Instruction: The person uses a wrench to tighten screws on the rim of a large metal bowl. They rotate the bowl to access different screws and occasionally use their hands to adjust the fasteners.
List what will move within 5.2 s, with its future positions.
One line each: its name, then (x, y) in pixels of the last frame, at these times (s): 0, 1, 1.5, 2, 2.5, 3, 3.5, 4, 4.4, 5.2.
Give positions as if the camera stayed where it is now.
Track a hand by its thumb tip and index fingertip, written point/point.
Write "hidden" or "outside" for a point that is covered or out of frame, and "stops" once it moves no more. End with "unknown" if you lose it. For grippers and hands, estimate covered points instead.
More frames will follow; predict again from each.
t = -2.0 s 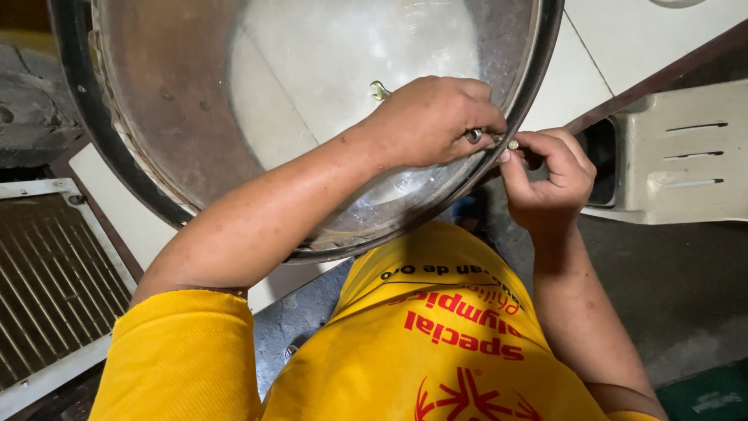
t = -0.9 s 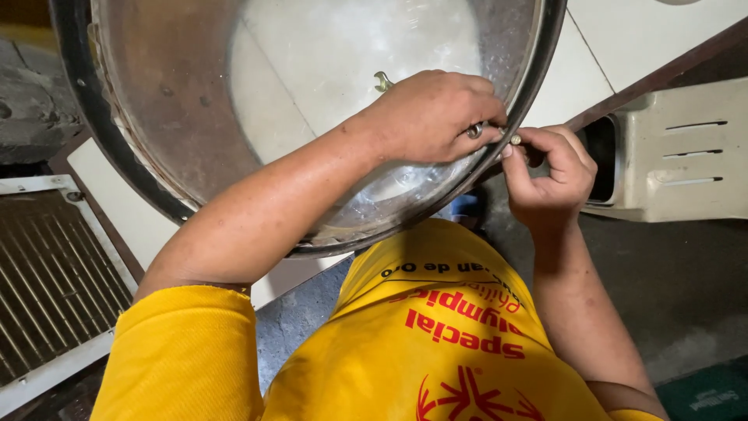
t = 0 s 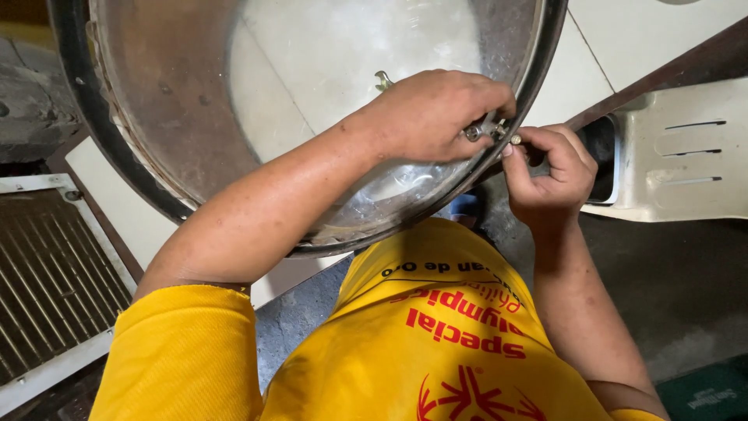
large round metal bowl: (309, 58) (304, 53) (301, 59) (303, 53) (289, 20) (289, 20) (280, 29) (294, 28) (298, 32) (299, 34)
small silver wrench: (428, 106) (428, 103) (427, 102) (427, 104) (512, 107) (472, 123) (401, 122) (427, 141) (432, 148) (432, 153)
small metal bracket with bolt: (515, 140) (516, 140) (514, 141) (515, 143) (515, 140) (515, 138) (515, 135) (517, 138) (522, 137) (539, 139)
small metal nut: (499, 131) (500, 127) (498, 130) (498, 131) (583, 138) hidden hidden hidden hidden hidden
left hand: (490, 139)/(501, 127) (491, 139)/(504, 111) (486, 129)/(487, 128) (493, 142)/(480, 127) (592, 140)/(588, 125) (531, 130)/(537, 115) (454, 135)/(476, 128) (508, 160)/(501, 132) (510, 161)/(505, 131) (508, 159)/(509, 130)
right hand: (513, 141)/(518, 137) (508, 140)/(518, 133) (508, 143)/(518, 135) (506, 148)/(518, 134) (562, 147)/(587, 124) outside (645, 34)/(645, 23) (508, 142)/(524, 128) (519, 143)/(531, 131) (523, 147)/(540, 125)

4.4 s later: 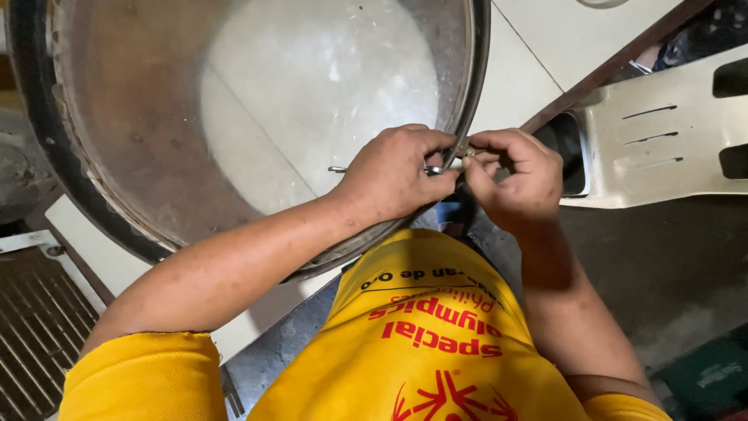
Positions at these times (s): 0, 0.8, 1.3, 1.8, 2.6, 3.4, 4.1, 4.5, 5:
large round metal bowl: (248, 82) (249, 83) (250, 86) (247, 79) (259, 80) (259, 96) (259, 96) (259, 96) (280, 121)
small silver wrench: (388, 170) (389, 174) (380, 180) (336, 239) (326, 162) (504, 167) (458, 301) (226, 353) (258, 305)
small metal bracket with bolt: (465, 151) (485, 150) (493, 146) (535, 114) outside hidden hidden hidden hidden
small metal screw: hidden (465, 149) hidden hidden hidden (543, 143) hidden hidden hidden
left hand: (458, 174)/(452, 146) (457, 172)/(457, 145) (450, 188)/(449, 154) (401, 243)/(396, 216) (408, 168)/(437, 145) (542, 146)/(547, 142) (490, 285)/(495, 240) (230, 318)/(208, 303) (264, 274)/(233, 273)
right hand: (468, 155)/(476, 144) (475, 158)/(487, 136) (502, 150)/(501, 140) (552, 96)/(555, 90) outside (518, 161)/(526, 136) outside (544, 27)/(534, 12) outside/(488, 12)

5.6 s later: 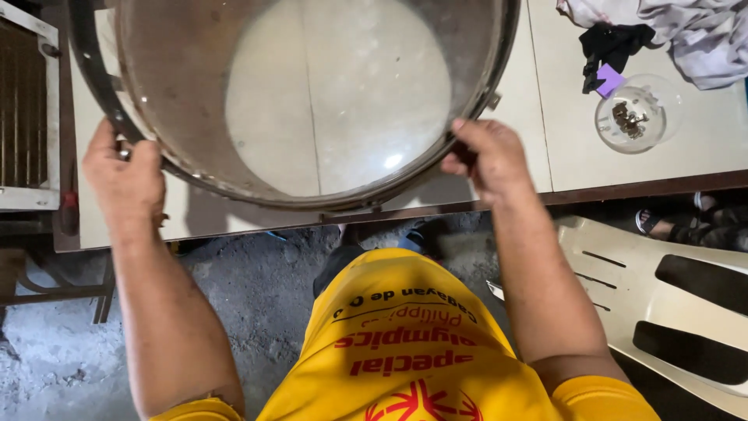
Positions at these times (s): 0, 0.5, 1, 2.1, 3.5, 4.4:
large round metal bowl: (294, 53) (279, 56) (270, 65) (267, 107) (301, 3) (315, 6)
small silver wrench: (123, 152) (111, 157) (105, 166) hidden (470, 157) (447, 164)
left hand: (148, 138)/(153, 125) (135, 137)/(117, 135) (125, 154)/(140, 146) (266, 412)/(316, 337) (437, 166)/(465, 93) (430, 164)/(459, 102)
right hand: (453, 120)/(460, 130) (461, 144)/(465, 131) (463, 128)/(468, 120) (432, 261)/(403, 255) (473, 158)/(455, 159) (452, 156)/(442, 162)

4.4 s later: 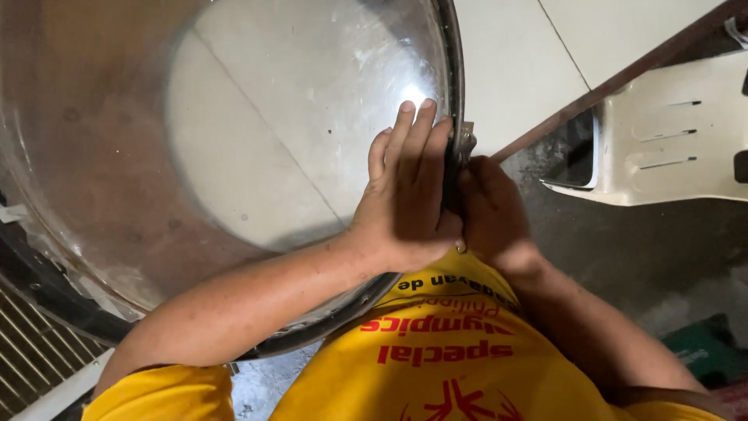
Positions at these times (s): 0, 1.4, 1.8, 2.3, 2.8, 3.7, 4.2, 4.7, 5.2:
large round metal bowl: (222, 134) (231, 158) (230, 159) (230, 162) (232, 165) (238, 166) (240, 160) (231, 160) (235, 166)
small silver wrench: (463, 187) (482, 164) (477, 169) (471, 172) (464, 176) (499, 147) (516, 93) (474, 175) (463, 168)
right hand: (464, 176)/(456, 184) (488, 167)/(481, 189) (476, 171)/(482, 209) (474, 184)/(463, 190) (466, 184)/(458, 195) (504, 154)/(510, 163) (517, 107)/(520, 110) (472, 178)/(474, 198) (464, 176)/(462, 185)

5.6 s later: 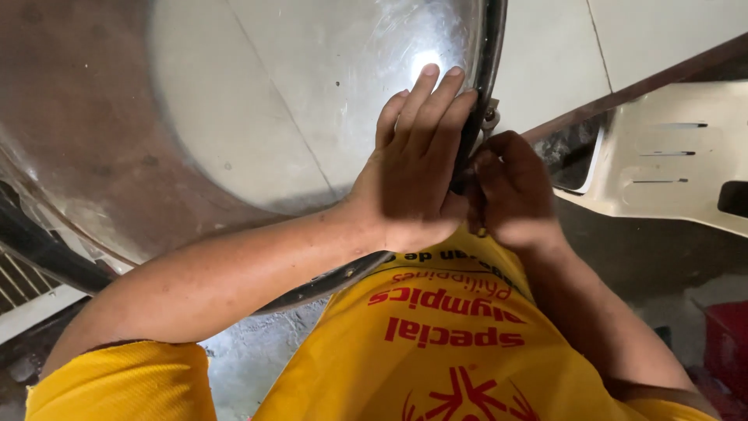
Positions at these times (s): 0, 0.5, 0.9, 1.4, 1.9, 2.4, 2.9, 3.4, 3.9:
large round metal bowl: (234, 105) (242, 107) (233, 96) (218, 94) (208, 88) (196, 69) (175, 73) (178, 87) (184, 90)
small silver wrench: (479, 146) (505, 97) (545, 105) (486, 169) (478, 167) (525, 62) (512, 149) (491, 163) (483, 161)
right hand: (480, 154)/(474, 167) (520, 94)/(515, 104) (554, 113)/(544, 109) (485, 177)/(472, 178) (474, 174)/(463, 189) (528, 72)/(507, 88) (525, 167)/(502, 160) (496, 178)/(475, 179) (488, 173)/(465, 170)

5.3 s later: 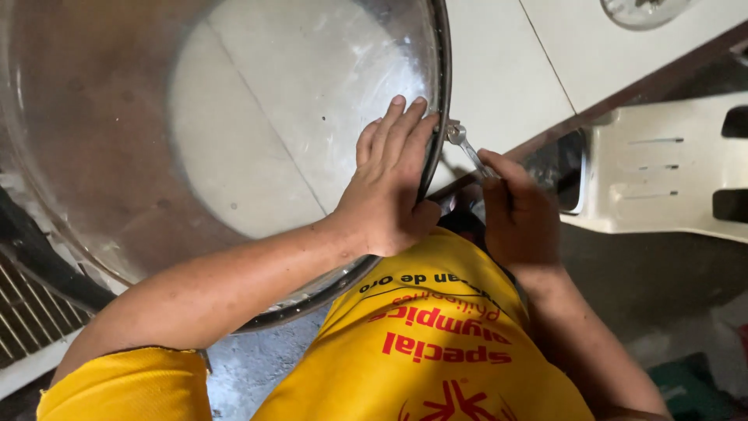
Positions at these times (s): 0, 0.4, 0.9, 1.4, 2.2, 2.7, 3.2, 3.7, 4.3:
large round metal bowl: (210, 117) (208, 112) (206, 118) (206, 115) (208, 122) (234, 160) (274, 178) (246, 177) (243, 200)
small silver wrench: (478, 164) (461, 168) (464, 169) (462, 167) (483, 129) (462, 90) (496, 111) (474, 152) (479, 119)
left hand: (433, 210)/(434, 118) (425, 205)/(431, 118) (423, 206)/(431, 117) (425, 203)/(430, 118) (423, 205)/(428, 115) (419, 199)/(432, 111) (435, 160)/(427, 126) (436, 167)/(430, 125) (417, 191)/(426, 127)
right hand: (494, 179)/(485, 153) (466, 193)/(463, 164) (468, 190)/(469, 163) (468, 187)/(470, 165) (518, 138)/(486, 122) (481, 54)/(457, 74) (531, 125)/(501, 105) (497, 184)/(478, 150) (536, 131)/(482, 116)

